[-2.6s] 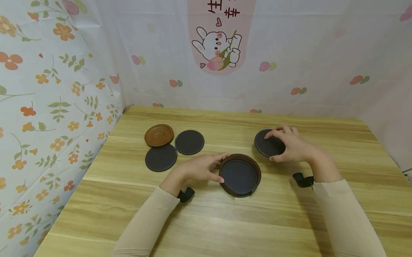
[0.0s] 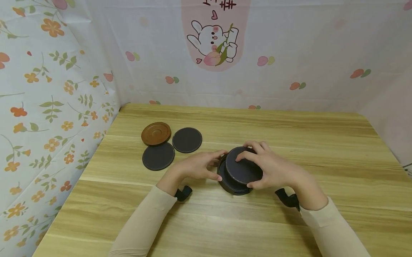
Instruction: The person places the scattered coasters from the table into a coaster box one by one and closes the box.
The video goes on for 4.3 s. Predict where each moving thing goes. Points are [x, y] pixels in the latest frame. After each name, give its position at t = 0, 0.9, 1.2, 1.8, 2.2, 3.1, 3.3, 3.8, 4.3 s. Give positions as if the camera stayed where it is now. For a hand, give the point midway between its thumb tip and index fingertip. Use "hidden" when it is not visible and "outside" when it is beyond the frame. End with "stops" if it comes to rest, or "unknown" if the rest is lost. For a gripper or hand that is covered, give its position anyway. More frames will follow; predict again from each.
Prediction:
black round coaster: [244, 165] [238, 170] [237, 169] [238, 170] stops
right hand: [244, 175] [239, 179] [238, 179] [238, 179] [238, 178] [248, 166] [251, 167] stops

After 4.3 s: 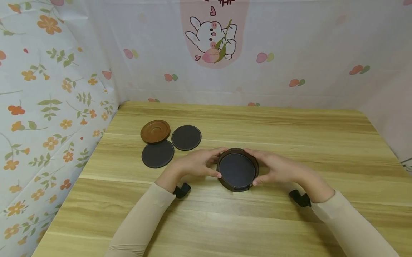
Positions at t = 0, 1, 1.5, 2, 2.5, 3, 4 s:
left hand: [227, 163] [201, 157] [179, 148] [170, 151] [169, 153] stops

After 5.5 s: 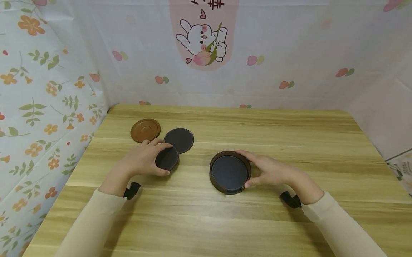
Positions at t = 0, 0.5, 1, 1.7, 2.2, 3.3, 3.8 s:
black round coaster: [164, 158] [169, 156] [179, 156] [196, 157] [207, 160] [227, 167] [231, 170]
left hand: [173, 159] [178, 157] [188, 158] [205, 161] [216, 164] [235, 172] [239, 174]

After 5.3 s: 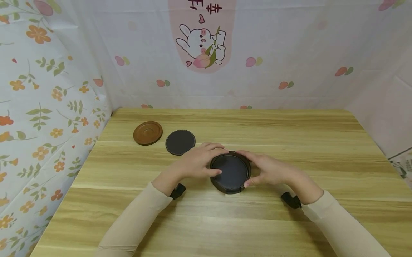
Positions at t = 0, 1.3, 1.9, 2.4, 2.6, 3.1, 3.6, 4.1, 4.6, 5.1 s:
black round coaster: [180, 142] [181, 142] [181, 142] [181, 142] [181, 142] [182, 142] [182, 144] [184, 146] [188, 149] [193, 152]
left hand: [228, 162] [190, 141] [186, 143] [186, 143] [187, 143] [187, 144] [188, 146] [189, 148] [193, 151] [197, 155]

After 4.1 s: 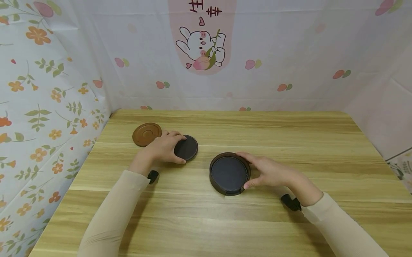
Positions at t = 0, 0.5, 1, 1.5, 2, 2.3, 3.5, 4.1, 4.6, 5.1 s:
black round coaster: [183, 148] [188, 151] [193, 153] [200, 156] [209, 161] [213, 165] [229, 175] [229, 175] [230, 173] [232, 171]
left hand: [188, 150] [192, 153] [197, 156] [204, 161] [213, 167] [217, 170] [233, 180] [234, 181] [235, 178] [236, 176]

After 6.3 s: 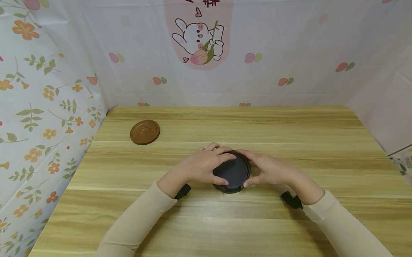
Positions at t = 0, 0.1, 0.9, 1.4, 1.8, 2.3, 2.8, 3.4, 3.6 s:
left hand: [235, 171] [233, 169] [207, 159] [189, 151] [180, 147] [171, 140] [160, 132] [151, 127] [149, 128]

